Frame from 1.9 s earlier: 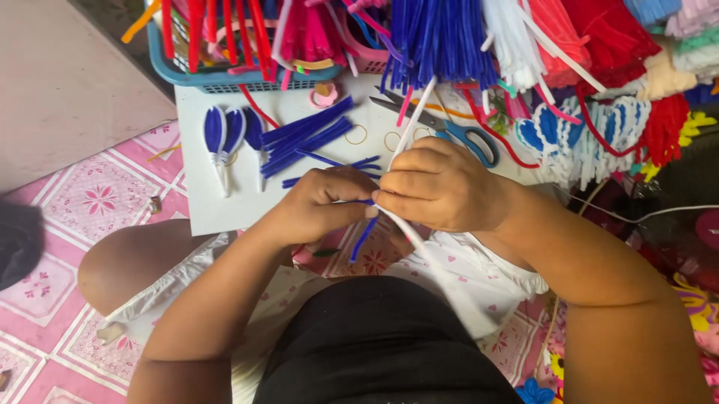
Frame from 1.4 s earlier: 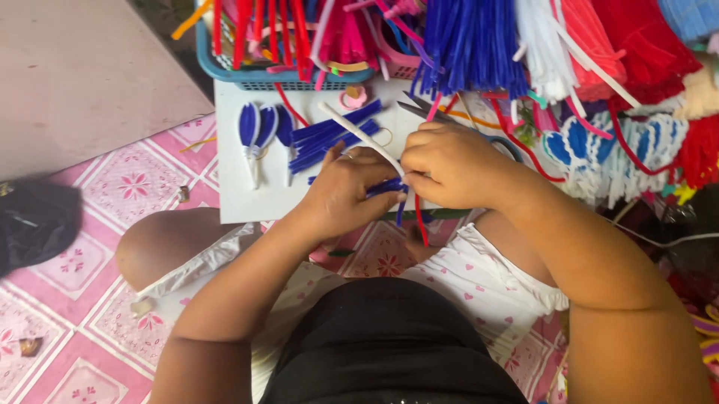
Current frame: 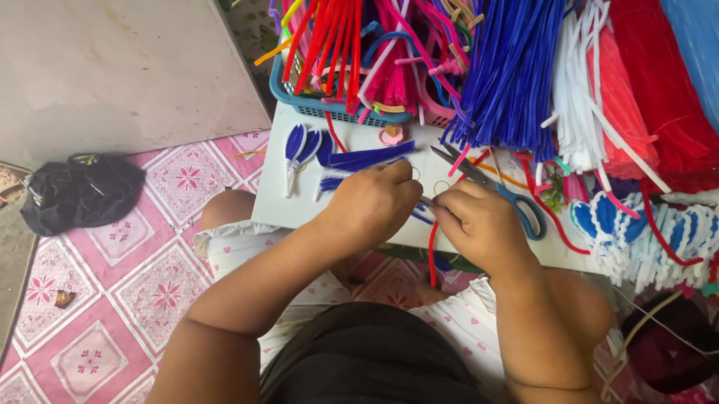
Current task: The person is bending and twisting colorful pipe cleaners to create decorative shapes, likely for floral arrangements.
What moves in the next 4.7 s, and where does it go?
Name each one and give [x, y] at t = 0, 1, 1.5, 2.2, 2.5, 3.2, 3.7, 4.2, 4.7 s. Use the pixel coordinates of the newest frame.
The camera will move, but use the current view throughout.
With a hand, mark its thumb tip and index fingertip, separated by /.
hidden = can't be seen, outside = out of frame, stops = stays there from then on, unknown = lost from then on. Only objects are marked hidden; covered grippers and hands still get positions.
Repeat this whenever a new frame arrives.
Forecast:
blue and white pipe cleaner petal: [424, 203] [447, 195] [454, 184] [434, 192] [428, 182] [431, 185] [437, 190] [438, 186] [449, 194]
left hand: [407, 188]/[404, 195] [429, 202]/[422, 203] [441, 196]/[434, 203] [456, 191]/[456, 194] [444, 176]/[443, 189] [440, 190]/[430, 201] [453, 196]/[453, 201] [442, 198]/[444, 204] [451, 200]/[459, 209]
right hand: [439, 202]/[438, 208] [465, 190]/[459, 198] [437, 205]/[437, 229] [425, 219]/[414, 225] [439, 206]/[436, 194] [492, 193]/[473, 171] [429, 199]/[435, 226] [434, 201]/[432, 220] [418, 227]/[405, 228]

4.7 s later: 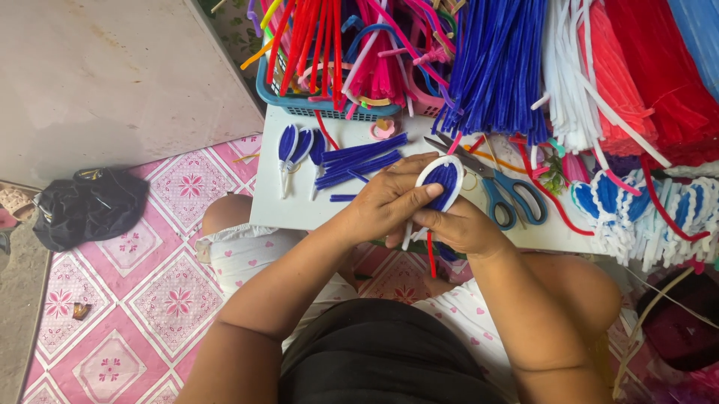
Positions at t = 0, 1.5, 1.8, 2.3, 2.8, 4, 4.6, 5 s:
blue and white pipe cleaner petal: [439, 183] [392, 218] [394, 224] [394, 224] [395, 220] [392, 206] [408, 187] [405, 185]
left hand: [440, 188]/[451, 197] [426, 216]/[430, 227] [425, 221]/[431, 232] [432, 223]/[436, 234] [432, 211]/[440, 220] [417, 202]/[413, 208] [410, 192]/[405, 192] [401, 186]/[396, 196]
right hand: [410, 218]/[397, 220] [426, 204]/[410, 185] [432, 203]/[425, 199] [437, 198]/[431, 200] [436, 194]/[435, 195] [389, 187]/[403, 185] [420, 191]/[426, 196] [421, 191]/[426, 187]

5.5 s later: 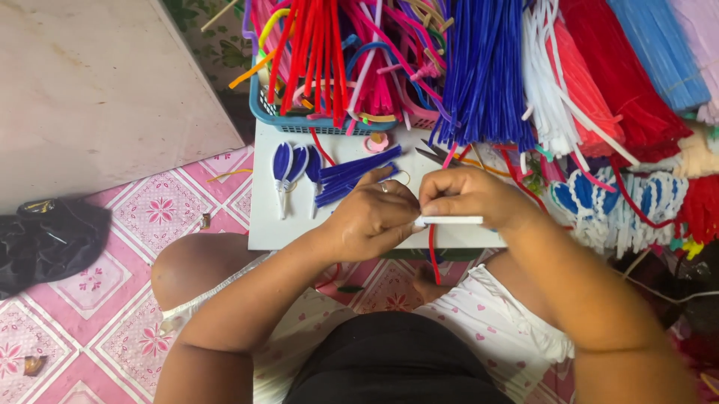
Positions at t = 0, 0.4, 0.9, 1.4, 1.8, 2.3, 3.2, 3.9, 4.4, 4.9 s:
blue and white pipe cleaner petal: [416, 223] [396, 230] [413, 221] [410, 212] [405, 181] [407, 208] [407, 232] [307, 163] [307, 171] hidden
left hand: [418, 227]/[418, 229] [417, 202]/[419, 216] [407, 224]/[404, 223] [401, 214]/[400, 213] [421, 205]/[411, 178] [417, 218]/[413, 220] [414, 233]/[414, 232] [312, 165]/[293, 178] [297, 153]/[292, 159] [317, 168]/[318, 167]
right hand: [425, 209]/[430, 212] [421, 198]/[421, 203] [419, 231]/[418, 236] [417, 216]/[415, 217] [420, 209]/[429, 205] [420, 191]/[419, 181] [430, 212]/[420, 205] [494, 135]/[491, 128] [474, 104]/[483, 115] [472, 94]/[486, 98]

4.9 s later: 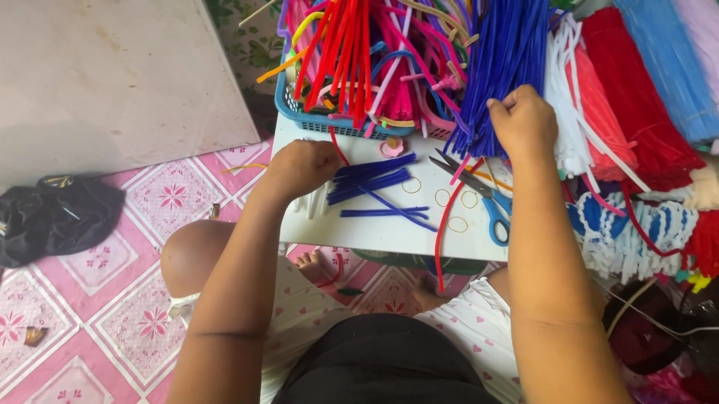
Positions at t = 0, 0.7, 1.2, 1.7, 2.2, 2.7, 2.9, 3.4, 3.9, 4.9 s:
long blue pipe cleaner: hidden [578, 50] [422, 173] [437, 138] [428, 95] [421, 109] [397, 123] [377, 113] [387, 175] [376, 168]
short blue pipe cleaner: [397, 210] [397, 210] [397, 210] [397, 210] [397, 210] [397, 210] [397, 210] [397, 210] [397, 210] [409, 192]
left hand: [333, 163]/[334, 162] [363, 169]/[357, 171] [399, 174]/[414, 169] [323, 131]/[341, 123] [421, 162]/[419, 160] [443, 184]/[439, 185] [431, 188]/[428, 183] [423, 186]/[423, 183] [368, 160]/[370, 141] [377, 160]/[379, 153]
right hand: [491, 104]/[505, 109] [572, 113]/[576, 88] [508, 179]/[501, 168] [545, 153]/[546, 148] [480, 170]/[482, 163] [435, 190]/[436, 190] [430, 194]/[430, 192] [433, 189]/[427, 207] [432, 211]/[434, 226] [420, 202]/[420, 197]

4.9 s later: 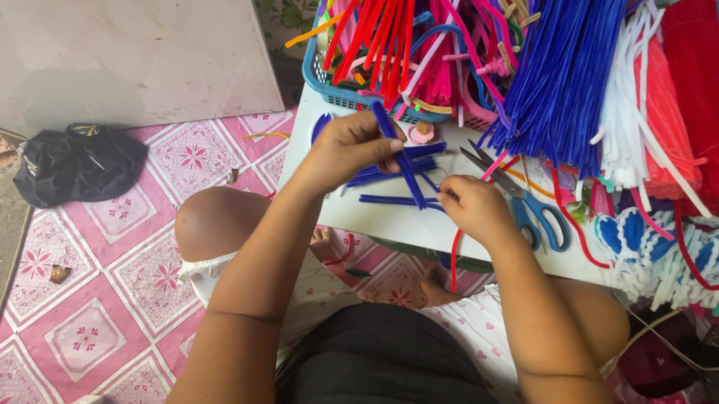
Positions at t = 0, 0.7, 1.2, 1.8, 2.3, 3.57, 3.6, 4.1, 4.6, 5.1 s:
long blue pipe cleaner: [400, 157] [428, 178] [433, 177] [424, 192] [434, 209] [445, 201] [443, 200] [439, 199] [440, 177] [444, 190]
short blue pipe cleaner: [431, 184] [441, 184] [442, 179] [434, 191] [439, 207] [449, 200] [448, 200] [444, 198] [444, 176] [454, 189]
left hand: [402, 148]/[405, 140] [434, 167]/[432, 167] [438, 171]/[437, 167] [422, 171]/[424, 163] [428, 219]/[427, 215] [438, 184]/[433, 188] [439, 183]/[434, 188] [450, 174]/[447, 182] [443, 154]/[437, 160] [464, 181]/[457, 200]
right hand: [442, 196]/[443, 190] [446, 200]/[443, 199] [436, 189]/[426, 185] [442, 211]/[441, 220] [451, 213]/[449, 220] [448, 191]/[449, 194] [447, 191]/[449, 194] [450, 188]/[446, 202] [432, 192]/[420, 204] [503, 181]/[490, 181]

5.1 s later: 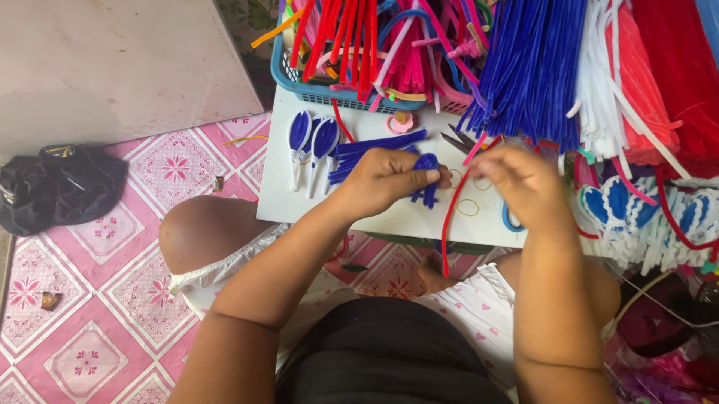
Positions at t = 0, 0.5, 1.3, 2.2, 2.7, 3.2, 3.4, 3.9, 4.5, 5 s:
long blue pipe cleaner: [426, 180] [426, 198] [424, 188] [440, 197] [411, 146] [409, 148] [364, 112] [378, 128] [423, 174] [433, 180]
short blue pipe cleaner: [428, 180] [429, 199] [426, 188] [442, 197] [411, 146] hidden hidden hidden hidden hidden
white pipe cleaner: hidden hidden [604, 68] [552, 122] [457, 225] [435, 192] [430, 180] [485, 194] [427, 225] [432, 231]
left hand: [444, 168]/[440, 188] [450, 189]/[429, 205] [434, 186]/[441, 200] [455, 193]/[448, 211] [422, 148]/[422, 163] [420, 153]/[422, 148] [366, 117]/[371, 124] [377, 132]/[369, 141] [420, 175]/[413, 177] [426, 188]/[417, 191]
right hand: [484, 164]/[472, 165] [436, 171]/[441, 170] [619, 38]/[611, 34] [565, 117]/[548, 121] [446, 203]/[452, 225] [431, 195]/[433, 173] [482, 240]/[479, 220] [663, 204]/[642, 196] [430, 151]/[420, 123] [444, 139]/[423, 132]

